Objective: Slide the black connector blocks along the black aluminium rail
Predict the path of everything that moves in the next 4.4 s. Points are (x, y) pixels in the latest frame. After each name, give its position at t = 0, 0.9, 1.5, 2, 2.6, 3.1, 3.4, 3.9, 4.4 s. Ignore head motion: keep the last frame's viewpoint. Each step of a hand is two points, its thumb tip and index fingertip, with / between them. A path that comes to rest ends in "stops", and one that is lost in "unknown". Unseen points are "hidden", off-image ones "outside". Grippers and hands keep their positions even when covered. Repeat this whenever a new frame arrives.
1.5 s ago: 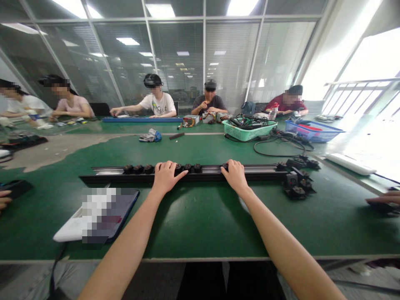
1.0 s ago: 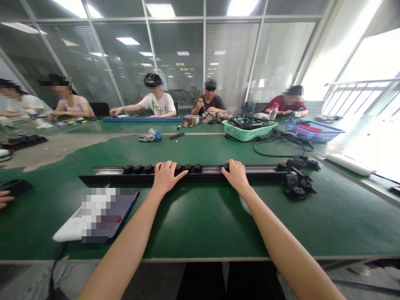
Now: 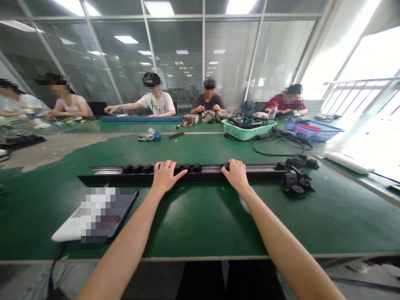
black connector block: (228, 166) (230, 165) (230, 166) (230, 166) (232, 166) (234, 166) (235, 166) stops
right hand: (225, 167)/(227, 166) (227, 166)/(229, 166) (227, 166)/(229, 166) (228, 166)/(230, 165) (230, 166)/(232, 166) (231, 166)/(233, 165) (232, 166)/(234, 165) (234, 166)/(236, 165) (236, 166)/(238, 165)

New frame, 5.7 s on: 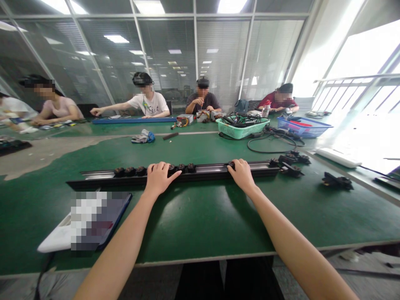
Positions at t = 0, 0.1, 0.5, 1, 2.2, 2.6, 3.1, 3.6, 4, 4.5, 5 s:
black connector block: (233, 165) (233, 165) (235, 165) (236, 165) (239, 165) (240, 165) (242, 165) (242, 165) (243, 165) stops
right hand: (230, 165)/(231, 164) (230, 166)/(232, 164) (231, 166)/(234, 165) (232, 165)/(235, 165) (236, 165)/(238, 165) (236, 165)/(238, 165) (238, 165)/(241, 164) (238, 166)/(242, 164) (238, 166)/(243, 166) (240, 166)/(245, 166) (241, 165)/(246, 166)

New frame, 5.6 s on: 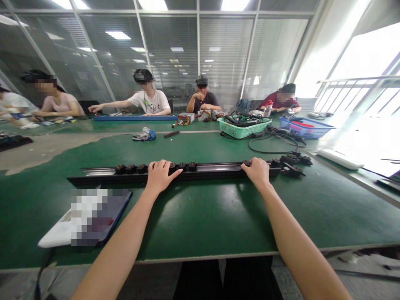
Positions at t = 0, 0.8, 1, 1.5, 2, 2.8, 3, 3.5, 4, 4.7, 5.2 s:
black connector block: (248, 164) (251, 165) (253, 165) (254, 165) (255, 164) (257, 165) (257, 165) (258, 165) (260, 165) stops
right hand: (244, 164)/(249, 165) (248, 164)/(252, 165) (249, 164)/(253, 165) (249, 164)/(254, 165) (250, 164)/(255, 166) (252, 164)/(258, 165) (253, 164)/(259, 165) (254, 164)/(261, 165) (255, 164)/(261, 165) (257, 164)/(263, 165) (259, 164)/(264, 165)

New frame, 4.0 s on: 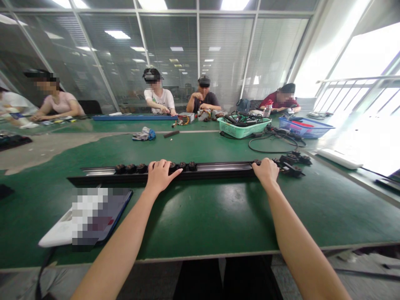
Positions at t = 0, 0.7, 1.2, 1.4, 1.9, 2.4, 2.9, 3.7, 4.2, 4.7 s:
black connector block: (260, 165) (262, 165) (263, 165) (263, 165) (264, 165) (266, 165) (268, 165) stops
right hand: (255, 164)/(261, 164) (257, 164)/(263, 165) (259, 164)/(264, 165) (259, 164)/(264, 165) (259, 164)/(264, 165) (261, 164)/(267, 165) (263, 164)/(269, 164) stops

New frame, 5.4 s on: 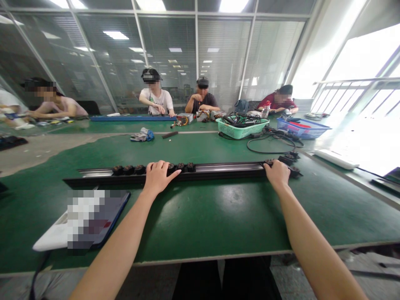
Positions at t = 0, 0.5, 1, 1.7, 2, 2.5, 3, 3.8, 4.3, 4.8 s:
black connector block: (271, 164) (274, 165) (275, 165) (280, 166) (281, 166) (282, 166) (289, 168) (293, 168) stops
right hand: (266, 164)/(271, 166) (269, 164)/(274, 165) (269, 164)/(276, 164) (273, 164)/(279, 164) (274, 164)/(280, 163) (276, 164)/(282, 164) (285, 168)/(291, 165) (190, 167)/(193, 164) (186, 168)/(188, 165) (189, 168)/(190, 166)

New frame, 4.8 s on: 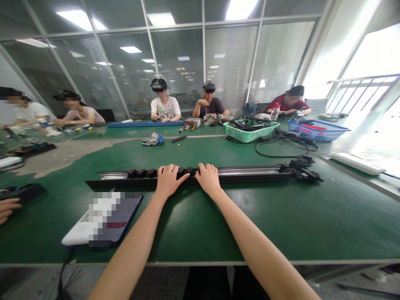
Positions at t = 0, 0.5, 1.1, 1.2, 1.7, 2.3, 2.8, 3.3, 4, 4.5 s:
black connector block: (200, 171) (202, 171) (203, 171) (203, 171) (204, 171) (205, 171) (208, 170) (209, 171) (211, 170) (213, 170)
right hand: (198, 172)/(199, 169) (200, 172)/(201, 169) (201, 171)/(202, 169) (201, 172)/(202, 169) (202, 171)/(203, 170) (202, 172)/(204, 169) (206, 171)/(208, 168) (206, 171)/(208, 168) (209, 170)/(210, 168) (210, 172)/(211, 169)

